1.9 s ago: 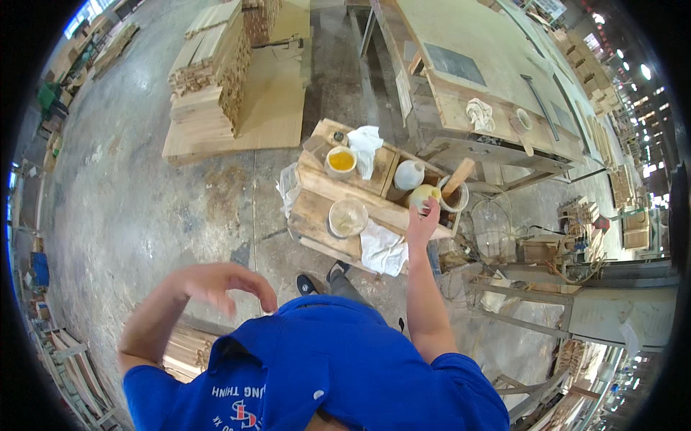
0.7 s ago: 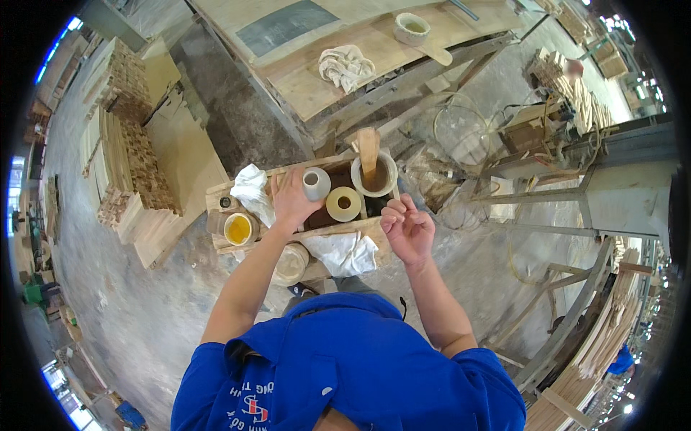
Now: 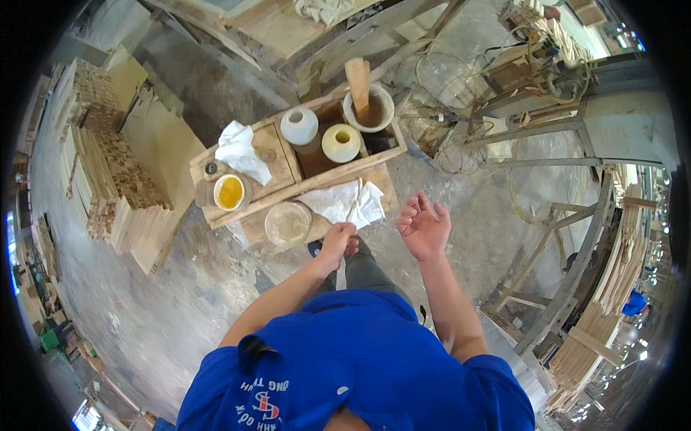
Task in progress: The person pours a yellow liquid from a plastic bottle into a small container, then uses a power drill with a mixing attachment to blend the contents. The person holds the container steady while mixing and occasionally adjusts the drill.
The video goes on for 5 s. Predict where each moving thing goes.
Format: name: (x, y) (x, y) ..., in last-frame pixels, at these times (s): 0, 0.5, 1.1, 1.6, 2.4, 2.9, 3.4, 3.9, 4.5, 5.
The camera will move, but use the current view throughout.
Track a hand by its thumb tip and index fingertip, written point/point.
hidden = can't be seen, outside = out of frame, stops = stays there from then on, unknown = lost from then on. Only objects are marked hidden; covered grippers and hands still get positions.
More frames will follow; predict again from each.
white cloth rag: (345, 204) (371, 198) (401, 205) (389, 193) (385, 208) (389, 225) (396, 240) (378, 200) (380, 199) (379, 189)
left hand: (353, 225)/(352, 224) (361, 203)/(353, 204) (372, 200)/(382, 188) (401, 199)/(401, 196) (394, 211)/(390, 200) (393, 214)/(396, 207) (396, 212)/(403, 216) (396, 205)/(404, 198) (385, 193)/(378, 187) (350, 194)/(350, 183)
right hand: (438, 204)/(424, 193) (461, 219)/(448, 212) (418, 237)/(407, 220) (408, 243)/(406, 233) (411, 244)/(410, 238) (424, 257)/(422, 250) (414, 251)/(398, 240) (382, 236)/(392, 191) (383, 242)/(383, 198) (334, 205)/(333, 170)

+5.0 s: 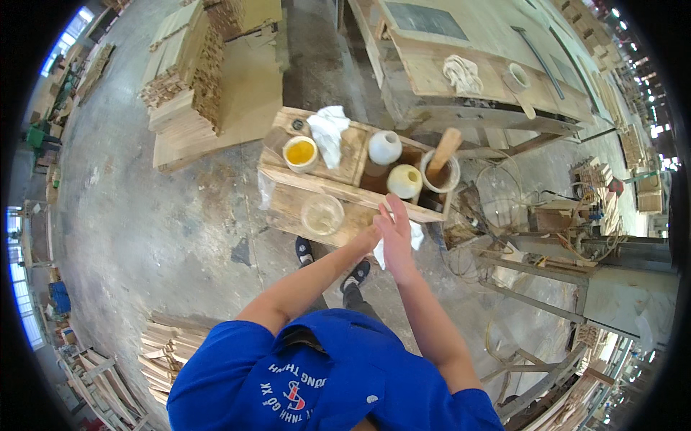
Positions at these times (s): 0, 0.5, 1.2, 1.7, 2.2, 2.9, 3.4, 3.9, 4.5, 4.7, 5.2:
white cloth rag: (410, 237) (390, 240) stops
translucent white plastic bottle: (383, 150) (399, 151) (480, 119) (433, 211) (521, 310) (521, 333) (519, 331) (520, 336) (520, 342) (522, 341) (526, 341)
small handled cup of yellow mixture: (301, 154) (301, 154) (317, 153) (357, 182) (440, 270) (446, 294) (431, 293) (422, 292) (419, 295) stops
left hand: (388, 225)/(392, 218) (276, 142)/(275, 142) (305, 143)/(310, 143) (339, 156)/(366, 160) (418, 230)/(442, 228) (423, 251)/(446, 246) (411, 250)/(435, 243) (400, 249)/(425, 240) stops
right hand: (379, 220)/(395, 196) (385, 145)/(427, 155) (451, 116)/(507, 122) (451, 257)/(464, 180) (528, 341)/(560, 286) (534, 356)/(556, 312) (533, 357)/(562, 310) (530, 358)/(566, 315) (529, 363)/(569, 325) stops

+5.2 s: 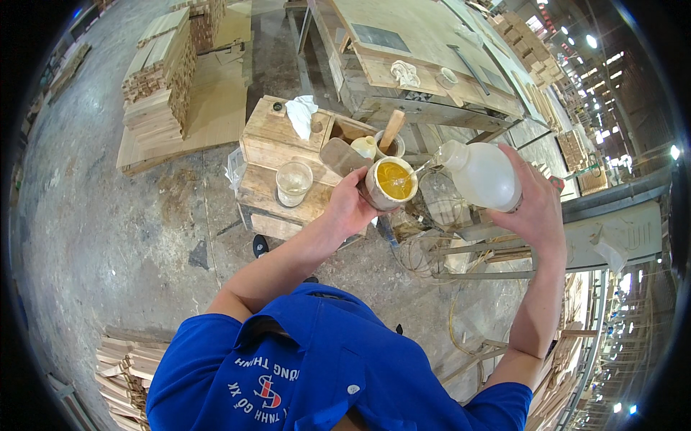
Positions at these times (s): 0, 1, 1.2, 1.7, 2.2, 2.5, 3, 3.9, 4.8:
translucent white plastic bottle: (482, 175) (437, 185) (431, 182) (427, 187) (420, 200) (416, 184) (349, 107) (356, 130) (356, 130)
small handled cup of yellow mixture: (392, 182) (381, 152) (382, 149) (381, 147) (395, 148) (356, 135) (225, 114) (415, 167) (438, 213)
left hand: (365, 170)/(385, 165) (352, 151)/(362, 136) (356, 149)/(353, 131) (357, 148)/(351, 130) (368, 146)/(373, 135) (333, 131)/(351, 124) (208, 114)/(222, 107) (405, 155)/(419, 160) (432, 197)/(437, 199)
right hand: (500, 208)/(505, 145) (441, 215)/(464, 164) (442, 212)/(459, 162) (439, 217)/(453, 165) (422, 232)/(441, 180) (406, 197)/(420, 170) (336, 115)/(364, 105) (402, 265)/(403, 261) (430, 241)/(426, 241)

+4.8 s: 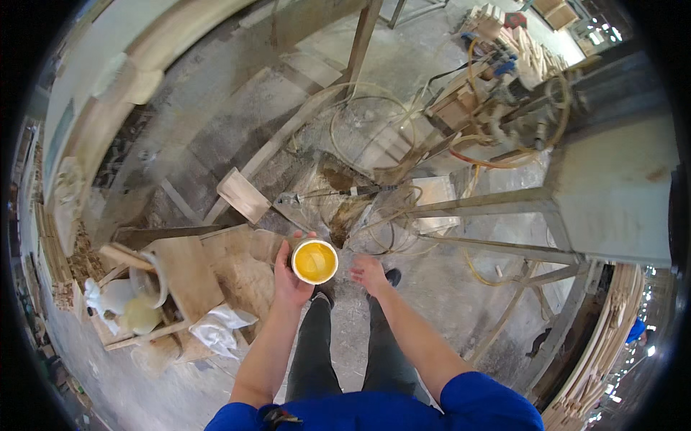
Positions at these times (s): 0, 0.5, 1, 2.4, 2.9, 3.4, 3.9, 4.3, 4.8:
small handled cup of yellow mixture: (314, 261) (306, 227) (286, 199) (308, 193) (313, 192) (321, 196) stops
power drill with mixing attachment: (362, 191) (362, 190) (358, 180) (383, 166) (378, 161) (372, 155) (372, 159) (361, 153) (364, 155)
left hand: (285, 244)/(301, 235) (289, 221)/(297, 213) (273, 202)/(277, 193) (288, 196)/(297, 188) (292, 191)/(304, 185) (302, 193)/(317, 186) stops
right hand: (358, 259)/(356, 255) (362, 188)/(363, 195) (349, 175)/(355, 169) (358, 186)/(358, 172) (355, 182)/(355, 169) (370, 181)/(356, 157) (387, 183)/(356, 172) (379, 179)/(353, 169) (381, 180)/(354, 171)

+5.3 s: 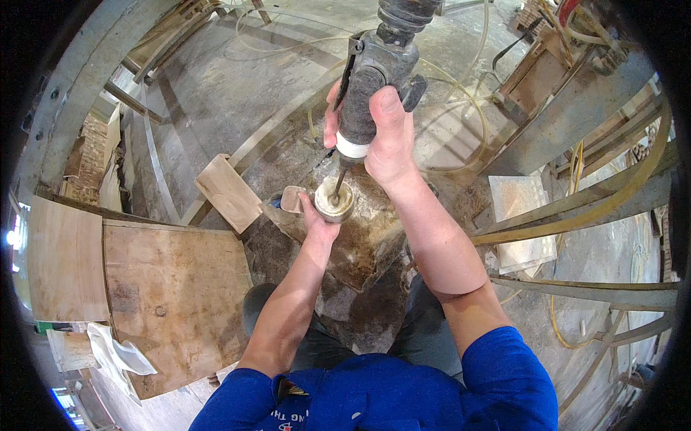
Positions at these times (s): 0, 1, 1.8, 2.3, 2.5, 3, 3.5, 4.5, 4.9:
small handled cup of yellow mixture: (334, 199) (334, 197) (338, 199) (337, 201) (340, 205) (354, 202) (346, 200) (329, 204) (322, 204)
power drill with mixing attachment: (370, 92) (360, 99) (359, 99) (360, 100) (351, 106) (351, 109) (363, 101) (349, 99) (343, 95)
left hand: (298, 191)/(325, 181) (297, 188)/(321, 181) (303, 190)/(328, 182) (307, 192)/(330, 186) (308, 196)/(328, 189) (313, 197)/(332, 193) (307, 195)/(323, 194) (300, 192)/(322, 187) (295, 191)/(315, 187)
right hand: (393, 88)/(333, 97) (356, 101)/(327, 108) (372, 102)/(325, 100) (345, 104)/(333, 118) (343, 107)/(329, 123) (358, 107)/(321, 119) (398, 93)/(336, 106) (350, 91)/(321, 113) (332, 97)/(320, 118)

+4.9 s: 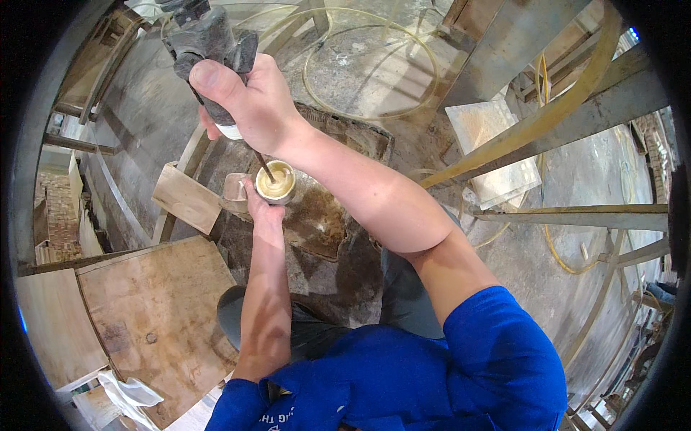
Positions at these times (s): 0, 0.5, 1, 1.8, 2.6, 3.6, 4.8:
small handled cup of yellow mixture: (275, 182) (286, 180) (303, 175) (302, 174) (277, 179) (257, 180) (279, 208)
power drill with mixing attachment: (213, 67) (227, 72) (253, 55) (260, 45) (241, 61) (248, 28) (198, 61)
left hand: (244, 178)/(264, 167) (253, 174)/(272, 168) (264, 174)/(278, 172) (261, 173)/(276, 172) (245, 171)/(262, 167) (226, 172)/(245, 166) (269, 174)/(284, 172)
right hand: (192, 75)/(203, 100) (215, 56)/(208, 90) (265, 35)/(236, 75) (277, 26)/(240, 69) (225, 38)/(224, 70) (220, 42)/(224, 76) (174, 85)/(184, 109)

